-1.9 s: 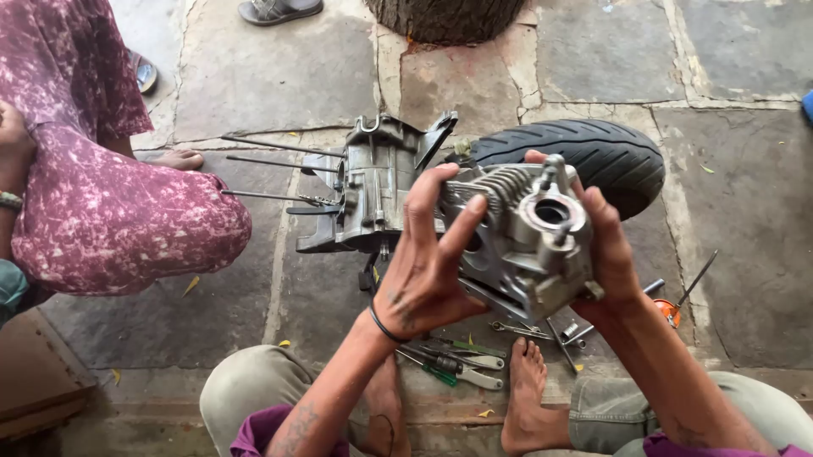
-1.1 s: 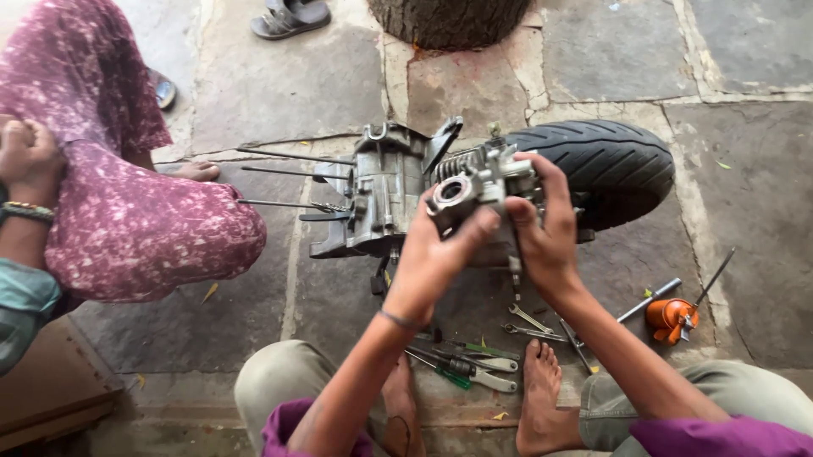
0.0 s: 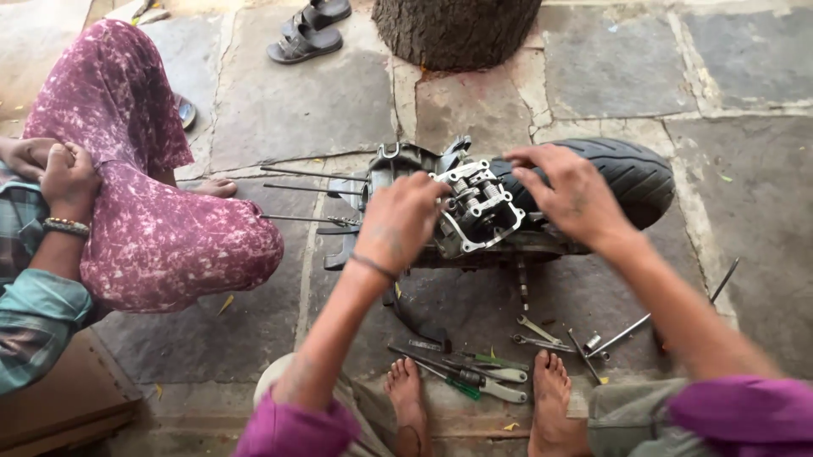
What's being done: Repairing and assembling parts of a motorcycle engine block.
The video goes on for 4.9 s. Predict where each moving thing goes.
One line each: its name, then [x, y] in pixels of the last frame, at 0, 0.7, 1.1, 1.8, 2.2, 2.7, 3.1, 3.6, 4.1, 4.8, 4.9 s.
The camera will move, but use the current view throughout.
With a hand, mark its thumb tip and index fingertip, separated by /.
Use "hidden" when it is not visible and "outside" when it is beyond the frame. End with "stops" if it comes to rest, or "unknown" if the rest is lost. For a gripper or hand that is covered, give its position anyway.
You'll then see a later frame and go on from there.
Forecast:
metal engine cylinder head: [476, 206] [476, 202] [480, 202] [471, 198] [470, 199] [464, 198] [453, 201] [456, 199] [446, 203] [452, 203] [453, 202]
left hand: [444, 207]/[442, 195] [448, 201]/[442, 194] [455, 200]/[444, 193] [454, 220]/[429, 161] [470, 254]/[417, 161] [447, 247]/[430, 152] [427, 247]/[425, 157] [427, 250]/[426, 156] [420, 252]/[417, 160] [428, 255]/[425, 163] [430, 254]/[425, 163]
right hand: [518, 174]/[513, 161] [497, 175]/[496, 167] [502, 172]/[495, 167] [510, 187]/[494, 159] [515, 233]/[488, 162] [491, 240]/[493, 181] [494, 247]/[486, 203] [613, 198]/[619, 174] [585, 387]/[591, 371] [582, 354]/[589, 334] [573, 349]/[577, 330]

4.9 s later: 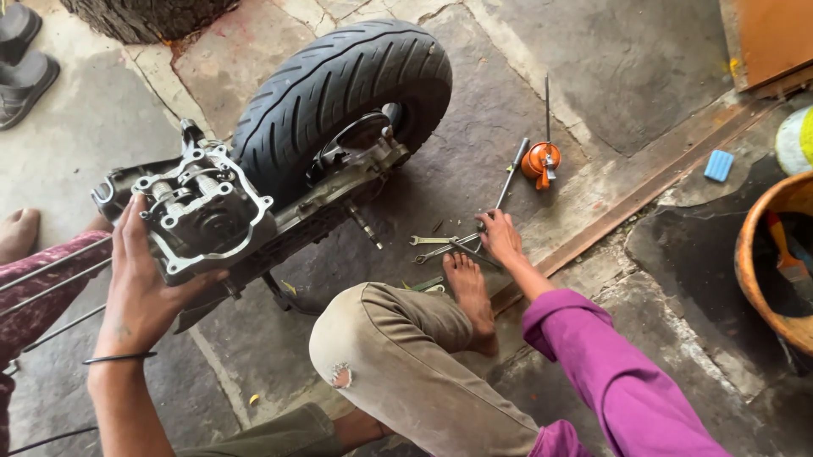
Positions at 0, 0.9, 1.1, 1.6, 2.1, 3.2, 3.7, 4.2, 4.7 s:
metal engine cylinder head: [203, 212] [202, 214] [199, 219] [203, 205] [204, 210] [192, 227] [209, 225] [170, 244] [182, 218]
small open-ended spanner: [433, 240] [433, 240] [433, 240] [422, 226] [445, 184] [61, 242] [84, 262] [111, 284] [122, 269]
left hand: [225, 276]/[134, 194] [224, 279]/[133, 198] [219, 280]/[134, 198] [224, 264]/[132, 187] [223, 278]/[140, 200] [168, 233]/[137, 214] [168, 223]/[151, 206] [186, 260]/[160, 233] [244, 240]/[188, 204]
right hand: [483, 234]/[476, 215] [436, 243]/[436, 235] [430, 251]/[432, 238] [430, 244]/[428, 225] [463, 191]/[456, 182] [161, 187]/[152, 192] [148, 196]/[121, 205] [215, 209]/[198, 200] [199, 205]/[179, 208]

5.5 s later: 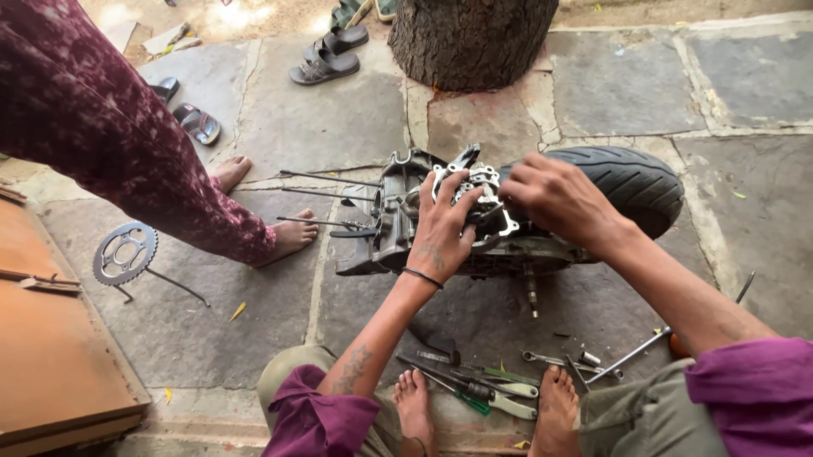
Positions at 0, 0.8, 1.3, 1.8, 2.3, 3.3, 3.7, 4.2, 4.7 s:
left hand: [467, 227]/[481, 188] [468, 228]/[477, 189] [466, 209]/[469, 186] [465, 216]/[469, 190] [468, 225]/[478, 190] [480, 230]/[477, 189] [475, 229]/[472, 198] stops
right hand: [511, 197]/[507, 191] [516, 201]/[513, 197] [510, 202]/[518, 205] [503, 208]/[500, 200] [512, 209]/[507, 205] [498, 203]/[493, 198] [491, 205]/[482, 198] [507, 202]/[505, 195] [512, 202]/[505, 196]

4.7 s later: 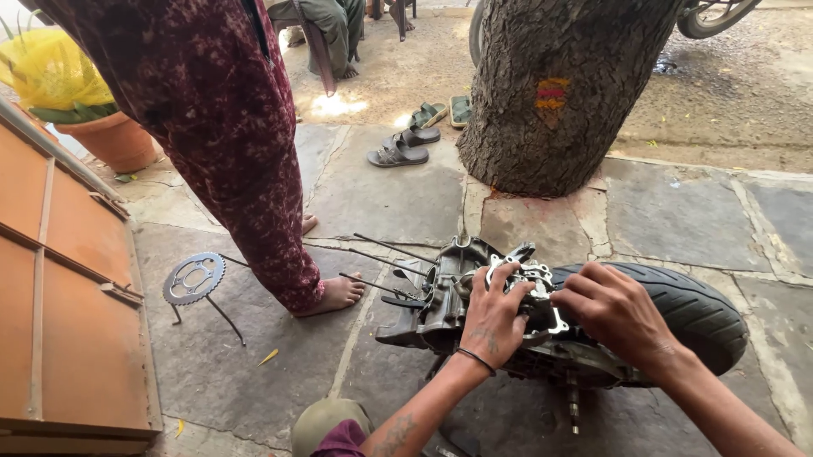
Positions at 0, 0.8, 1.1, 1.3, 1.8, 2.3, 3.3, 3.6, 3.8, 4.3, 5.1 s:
small open-ended spanner: [542, 297] [529, 301] [528, 293] [524, 293] [530, 296] [535, 300] [540, 292] [535, 289] [532, 304] stops
left hand: [520, 319]/[531, 285] [528, 320]/[522, 269] [517, 318]/[521, 273] stops
right hand: [565, 302]/[559, 295] [549, 305]/[543, 296] [551, 297]/[544, 291] [547, 299]/[539, 293] [538, 301]/[529, 295] [547, 302]/[552, 293] [541, 299]/[539, 299] [532, 297]/[539, 295] [538, 303]/[556, 296] [539, 304]/[571, 303] [537, 297]/[553, 294]

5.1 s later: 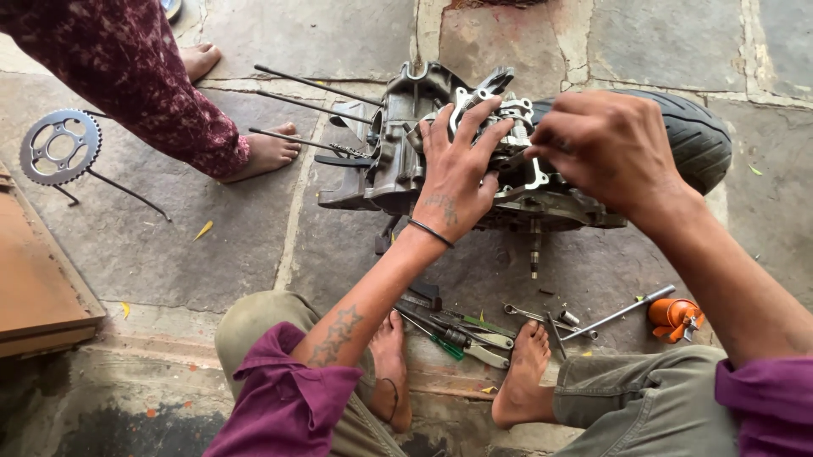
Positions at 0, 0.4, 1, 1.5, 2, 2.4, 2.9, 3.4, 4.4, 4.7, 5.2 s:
small open-ended spanner: [518, 155] [552, 137] [565, 126] [568, 124] [564, 130] [563, 129] [563, 130] [561, 130] [565, 125] [566, 125] [571, 132]
left hand: [485, 176]/[511, 122] [489, 176]/[510, 123] [509, 178]/[511, 159] [503, 193]/[515, 158] [507, 176]/[506, 169] [508, 165]/[504, 163] [489, 212]/[529, 163] [499, 211]/[538, 156] [496, 215]/[518, 157] [494, 212]/[530, 163] [490, 208]/[516, 159]
right hand: [529, 150]/[550, 144] [564, 142]/[582, 141] [593, 122]/[602, 115] [584, 133]/[591, 125] [577, 140]/[590, 128] [580, 141]/[593, 127] [580, 140]/[591, 131] [580, 143]/[591, 133] [584, 130]/[587, 121] [588, 132]/[590, 121] [593, 137]/[598, 123]

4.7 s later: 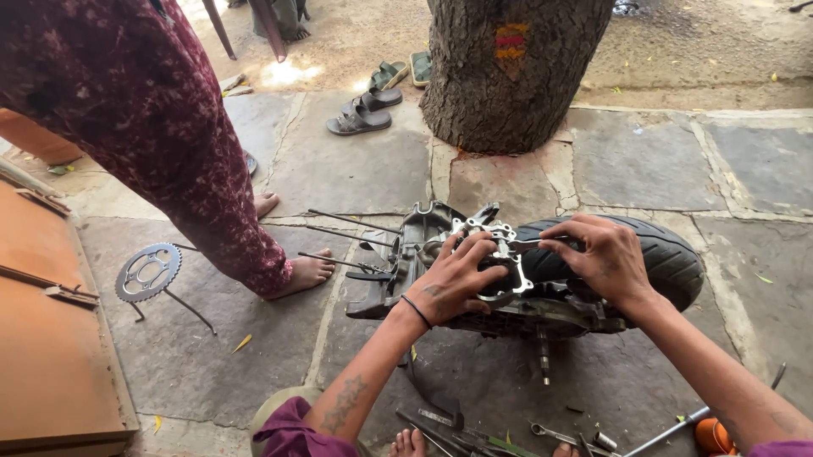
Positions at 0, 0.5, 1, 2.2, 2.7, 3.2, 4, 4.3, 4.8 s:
small open-ended spanner: [530, 241] [536, 246] [508, 264] hidden [508, 265] [519, 269] [520, 252] stops
left hand: [483, 312]/[505, 271] [480, 310]/[494, 268] [483, 310]/[495, 242] [478, 280]/[489, 245] [474, 280]/[486, 245] [471, 314]/[477, 226] [473, 304]/[465, 222] [457, 237]/[459, 231] [459, 238]/[458, 234]
right hand: [546, 246]/[548, 238] [554, 249]/[556, 239] [521, 264]/[531, 260] [512, 263]/[504, 255] [519, 266]/[515, 263] [525, 270]/[516, 265] [502, 270]/[494, 246] stops

